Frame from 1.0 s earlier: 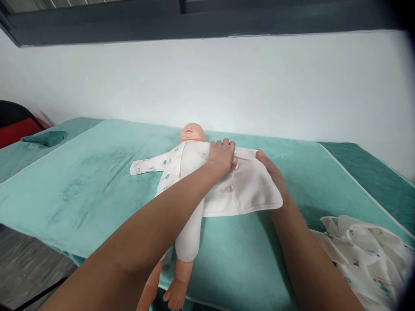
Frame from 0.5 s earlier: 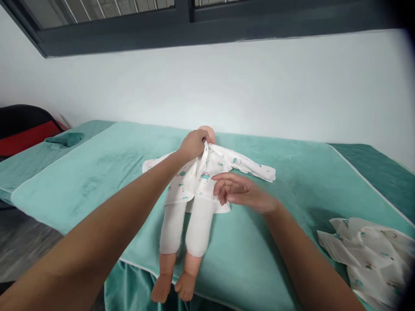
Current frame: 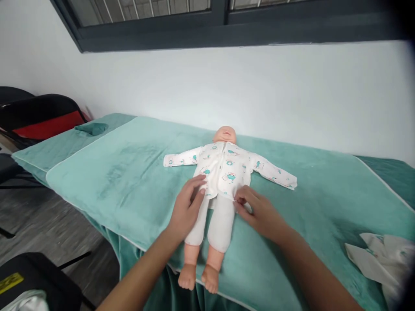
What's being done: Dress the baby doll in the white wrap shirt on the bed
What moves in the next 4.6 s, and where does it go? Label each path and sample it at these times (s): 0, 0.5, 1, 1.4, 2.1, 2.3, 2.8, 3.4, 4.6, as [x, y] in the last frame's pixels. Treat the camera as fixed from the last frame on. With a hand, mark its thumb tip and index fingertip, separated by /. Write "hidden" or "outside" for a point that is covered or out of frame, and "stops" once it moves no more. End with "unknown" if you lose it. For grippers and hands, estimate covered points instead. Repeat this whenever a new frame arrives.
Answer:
white printed wrap shirt: [223, 169] [213, 177] [206, 174] [198, 181] [215, 192] [217, 194] [224, 190] [226, 188] [224, 179]
left hand: [203, 190]/[208, 185] [172, 174]/[168, 159] [166, 158]/[170, 151] [164, 168]/[167, 158] [193, 201]/[196, 197] [189, 200]/[193, 198] [189, 200]/[189, 192] [181, 200]/[186, 192] [199, 172]/[200, 166]
right hand: [236, 205]/[238, 205] [263, 198]/[266, 194] [264, 179]/[266, 173] [248, 208]/[248, 205] [243, 207]/[252, 198] [245, 213]/[250, 200] [241, 210]/[246, 202] [242, 210]/[244, 197] [244, 175]/[246, 170]

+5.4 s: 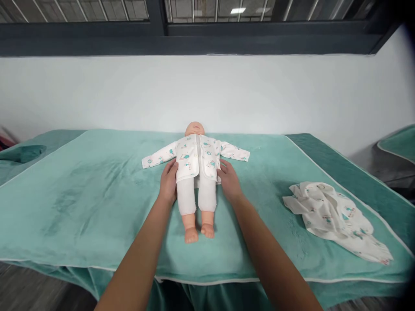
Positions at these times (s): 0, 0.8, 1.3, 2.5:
baby doll: [196, 174] [168, 201] stops
white printed wrap shirt: [198, 156] [179, 174] stops
crumpled white printed baby garment: [334, 216] [321, 208] [182, 228] hidden
left hand: [179, 163]/[178, 159] [174, 200]/[176, 196] [172, 245]/[178, 216] unknown
right hand: [216, 169]/[218, 159] [309, 217]/[312, 208] [201, 224]/[195, 198] [101, 245]/[37, 239]

